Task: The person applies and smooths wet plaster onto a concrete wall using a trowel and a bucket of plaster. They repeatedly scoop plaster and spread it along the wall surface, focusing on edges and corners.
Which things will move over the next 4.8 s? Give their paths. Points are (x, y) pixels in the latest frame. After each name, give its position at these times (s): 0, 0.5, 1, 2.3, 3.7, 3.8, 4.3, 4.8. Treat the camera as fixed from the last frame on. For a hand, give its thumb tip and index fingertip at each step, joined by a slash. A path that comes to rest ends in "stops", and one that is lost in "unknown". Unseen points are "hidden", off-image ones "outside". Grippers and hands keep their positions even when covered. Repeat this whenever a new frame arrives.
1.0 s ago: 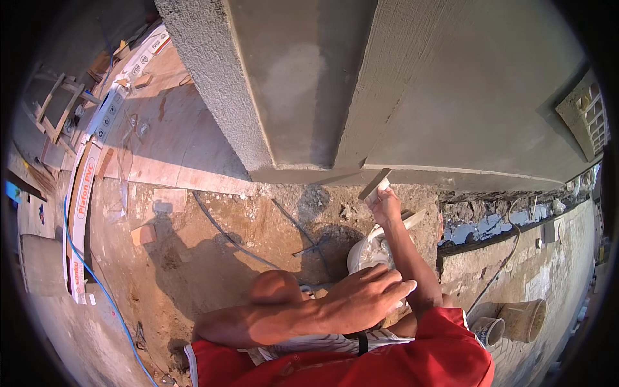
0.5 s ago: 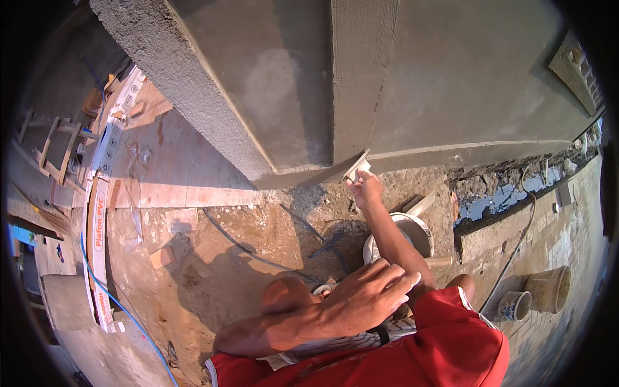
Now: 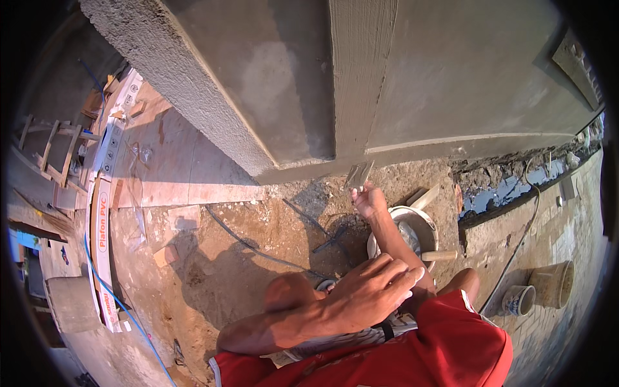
small plastering trowel: (360, 176) (359, 173) (362, 138) (373, 154) (366, 93) (381, 64) (364, 150) outside
left hand: (406, 296)/(419, 268) (405, 295)/(417, 269) (409, 288)/(421, 261) (413, 284)/(423, 261) (411, 279)/(425, 257) (416, 283)/(431, 261) (414, 277)/(426, 256) (403, 270)/(416, 248)
right hand: (364, 180)/(359, 177) (366, 177)/(359, 176) (370, 143)/(362, 145) (381, 158)/(372, 157) (373, 106)/(360, 105) (395, 79)/(381, 76) (373, 157)/(362, 154) outside

